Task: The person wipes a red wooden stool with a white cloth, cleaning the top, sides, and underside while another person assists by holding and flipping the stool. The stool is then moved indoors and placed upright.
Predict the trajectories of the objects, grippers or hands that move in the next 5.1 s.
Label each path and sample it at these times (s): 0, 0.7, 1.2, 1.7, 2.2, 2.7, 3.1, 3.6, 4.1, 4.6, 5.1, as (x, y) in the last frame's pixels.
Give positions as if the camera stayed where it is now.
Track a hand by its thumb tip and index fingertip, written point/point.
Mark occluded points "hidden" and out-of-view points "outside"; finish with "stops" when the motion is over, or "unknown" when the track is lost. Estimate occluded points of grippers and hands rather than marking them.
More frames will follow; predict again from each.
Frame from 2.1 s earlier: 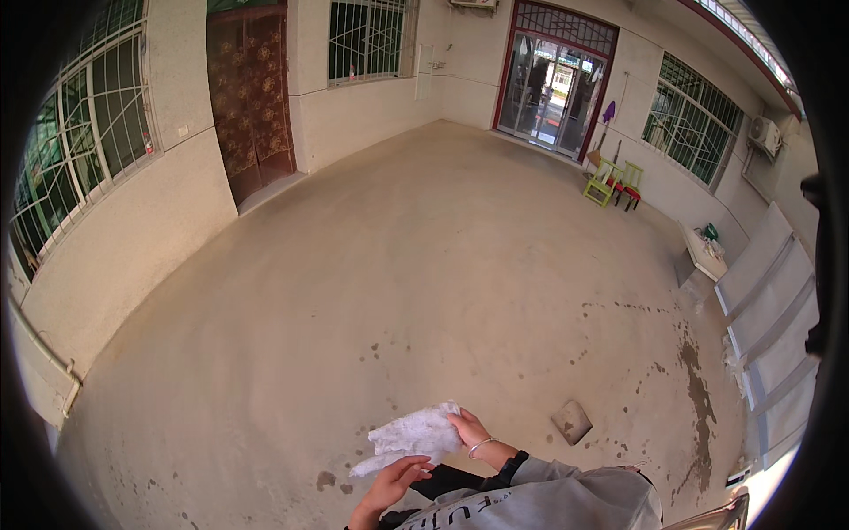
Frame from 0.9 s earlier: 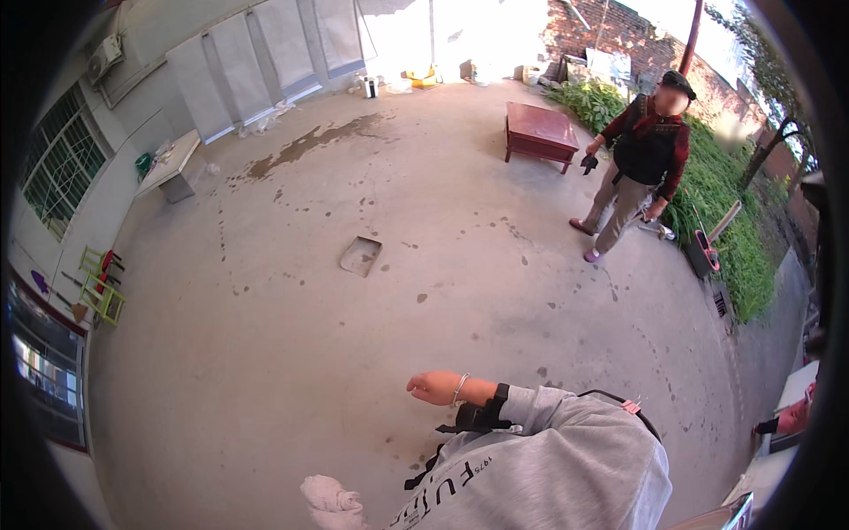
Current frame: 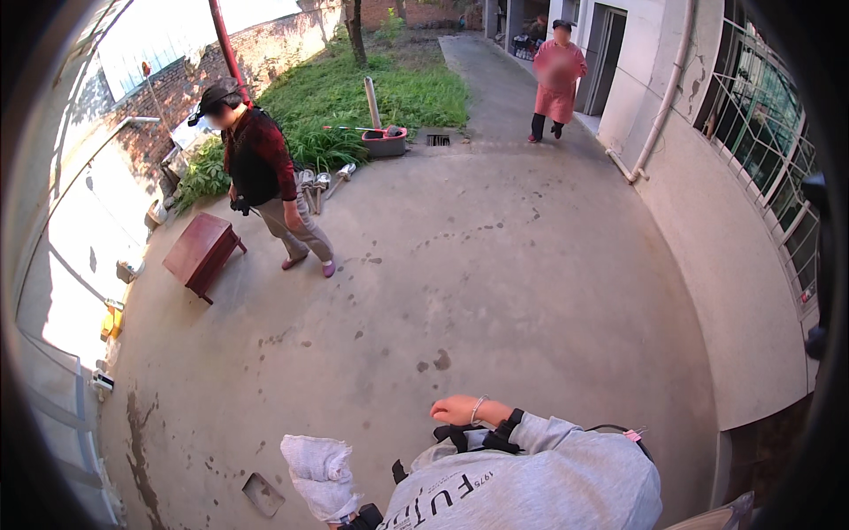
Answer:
white cloth: (320, 474) (317, 497) (309, 496) (216, 496) (145, 409) (119, 393) (102, 308) (120, 259) (149, 252) (136, 259) (134, 266)
left hand: (295, 461)/(306, 450) (292, 482)/(305, 494) (281, 482)/(293, 491) (203, 485)/(207, 490) (139, 401)/(142, 405) (115, 386)/(116, 391) (101, 302)/(100, 303) (124, 252)/(122, 255) (149, 249)/(151, 250) (140, 255)/(137, 256) (137, 263)/(138, 264)
right hand: (434, 418)/(431, 416) (414, 414)/(413, 413) (398, 399)/(403, 405) (274, 413)/(282, 415) (230, 371)/(237, 377) (165, 329)/(170, 333) (166, 312)/(169, 317) (169, 297)/(171, 300) (156, 324)/(158, 328) (159, 306)/(160, 309) (164, 293)/(165, 297)

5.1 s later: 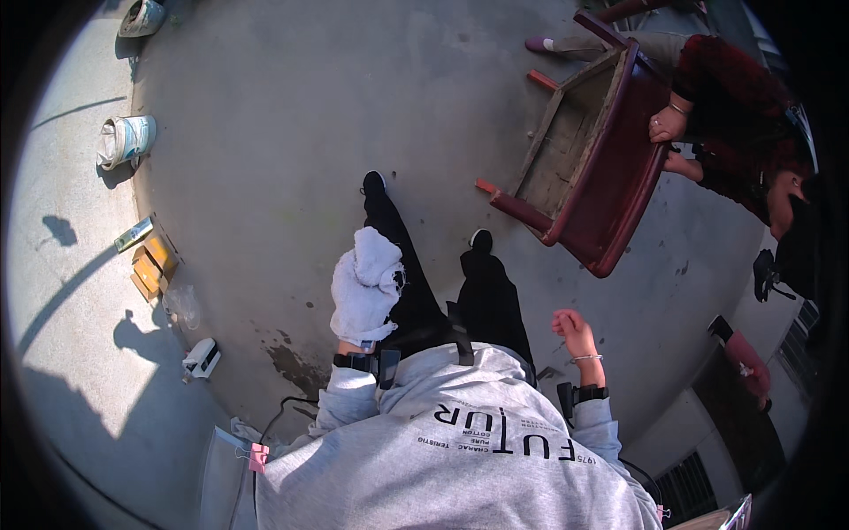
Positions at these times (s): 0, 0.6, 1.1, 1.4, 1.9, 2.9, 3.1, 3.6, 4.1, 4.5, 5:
white cloth: (366, 285) (367, 190) (412, 214) (401, 215) (426, 176) (564, 87) (607, 102) (446, 143) (450, 171) (563, 219) (522, 188)
left hand: (367, 259)/(369, 255) (382, 192)/(376, 181) (423, 222)/(422, 203) (415, 210)/(415, 205) (444, 158)/(447, 169) (557, 89)/(562, 80) (604, 107)/(610, 98) (442, 137)/(446, 135) (443, 180)/(451, 173) (546, 233)/(562, 232) (504, 211)/(523, 194)
right hand: (560, 317)/(553, 316) (417, 228)/(437, 205) (423, 213)/(428, 205) (464, 202)/(459, 203) (609, 239)/(611, 241) (585, 227)/(587, 227) (586, 226)/(588, 226) (595, 218)/(598, 222) (608, 229)/(610, 232) (609, 231)/(610, 231) (610, 242)/(616, 241)

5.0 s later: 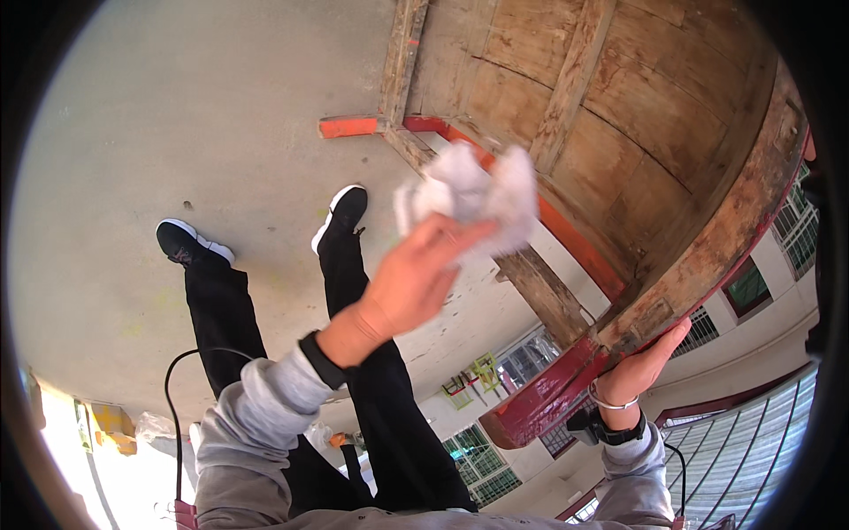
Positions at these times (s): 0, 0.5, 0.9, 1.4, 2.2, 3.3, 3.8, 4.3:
white cloth: (471, 195) (348, 208) (402, 153) (544, 327) (412, 217) (567, 305) (495, 321) (308, 314)
left hand: (446, 269)/(485, 229) (335, 224)/(328, 202) (415, 183)/(418, 154) (518, 377)/(544, 365) (465, 240)/(466, 234) (524, 351)/(543, 336) (479, 326)/(496, 307) (334, 306)/(326, 292)
right hand: (677, 333)/(676, 297) (674, 336)/(683, 308) (672, 342)/(689, 317) (679, 321)/(675, 286) (683, 320)/(673, 289) (686, 321)/(681, 283) (687, 328)/(679, 288) (678, 322)/(672, 287)

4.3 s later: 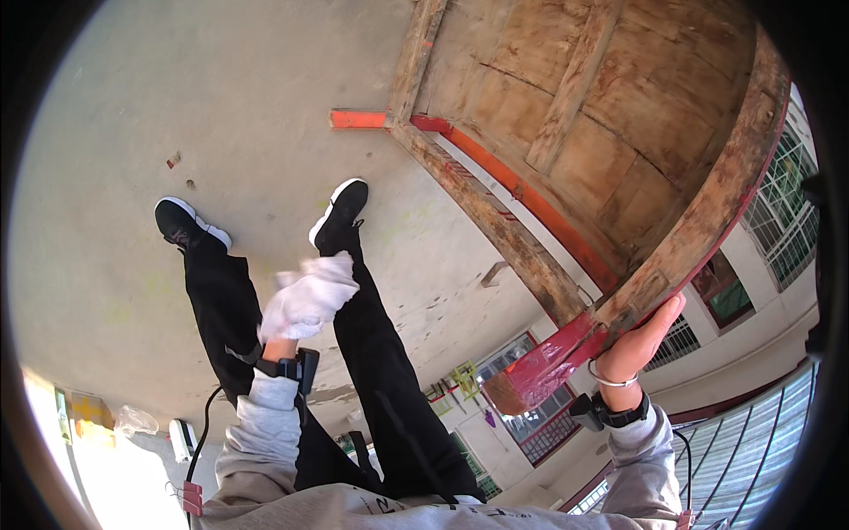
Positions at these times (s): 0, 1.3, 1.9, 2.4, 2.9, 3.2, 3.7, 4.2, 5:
white cloth: (309, 297) (255, 202) (308, 105) outside outside outside (244, 78) hidden (114, 179)
left hand: (337, 289)/(329, 276) (235, 193)/(236, 182) (302, 103)/(295, 85) outside outside outside (158, 105)/(179, 69) (47, 320)/(48, 305) (102, 215)/(99, 199)
right hand: (670, 305)/(663, 275) (663, 325)/(659, 294) (636, 294)/(631, 276) (626, 341)/(618, 312) (628, 340)/(621, 307) (621, 345)/(623, 310) (628, 307)/(624, 282) (636, 280)/(634, 262) (639, 280)/(636, 264)

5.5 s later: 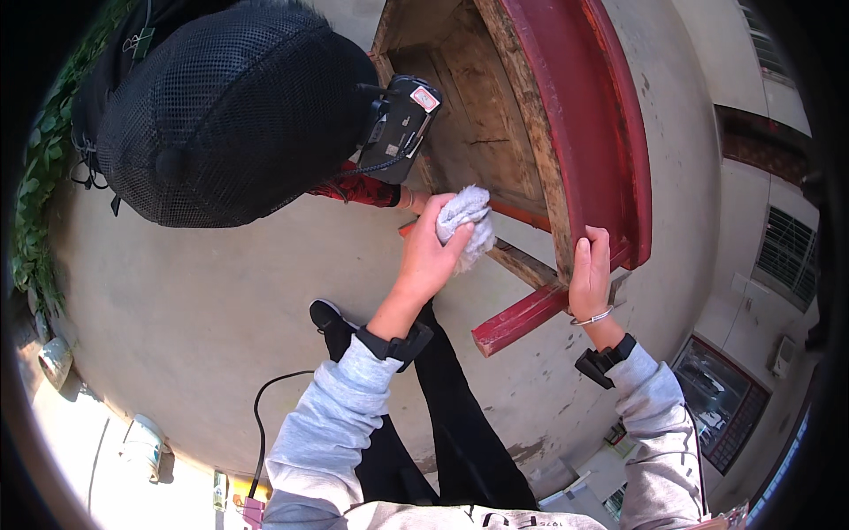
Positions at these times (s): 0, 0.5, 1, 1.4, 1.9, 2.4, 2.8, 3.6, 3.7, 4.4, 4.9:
white cloth: (467, 223) (546, 264) (393, 339) (386, 352) (584, 295) (574, 319) (524, 364) (465, 217) (468, 210) (410, 206) (441, 237)
left hand: (470, 228)/(455, 201) (549, 274)/(550, 254) (396, 347)/(392, 339) (391, 344)/(390, 338) (460, 394)/(446, 356) (481, 350)/(473, 317) (414, 339)/(431, 323) (399, 348)/(406, 343) (400, 349)/(401, 341) (412, 351)/(413, 344) (408, 352)/(408, 343)
right hand: (585, 241)/(582, 229) (590, 237)/(574, 228) (591, 231)/(582, 223) (599, 290)/(607, 276) (589, 325)/(593, 285) (579, 343)/(591, 307) (539, 375)/(542, 345) (474, 223)/(477, 206) (476, 218)/(482, 205) (423, 217)/(413, 207) (452, 252)/(447, 233)

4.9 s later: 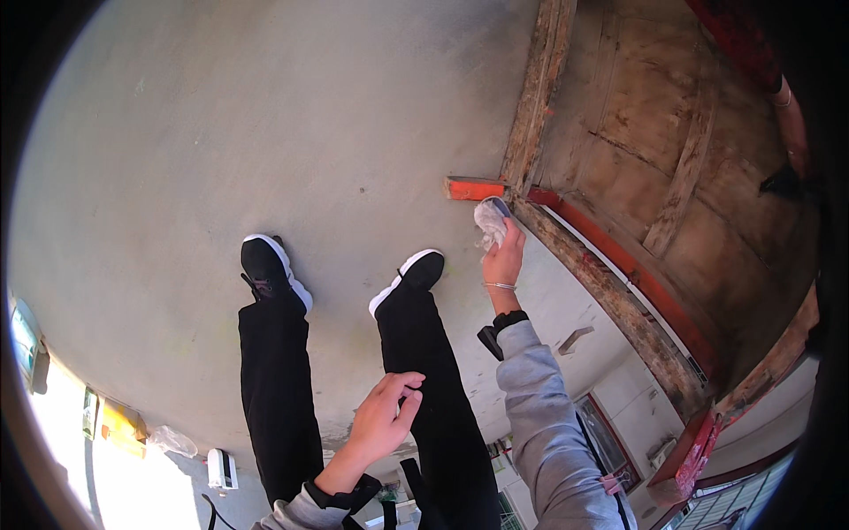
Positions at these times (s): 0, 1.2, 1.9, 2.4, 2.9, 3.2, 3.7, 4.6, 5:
white cloth: (492, 220) (448, 106) (699, 103) (551, 67) (558, 36) (515, 202) (519, 178) (263, 160) (443, 187)
left hand: (417, 395)/(419, 379) (418, 360)/(420, 342) (404, 314)/(407, 299) (409, 317)/(412, 300) (343, 337)/(352, 319) (362, 320)/(364, 301) (387, 314)/(391, 295) (307, 297)/(310, 271) (315, 298)/(315, 272)
right hand: (495, 245)/(506, 220) (459, 113)/(465, 95) (692, 115)/(687, 105) (583, 91)/(558, 63) (580, 57)/(563, 37) (530, 209)/(516, 199) (540, 186)/(522, 176) (285, 165)/(291, 149) (489, 202)/(451, 182)

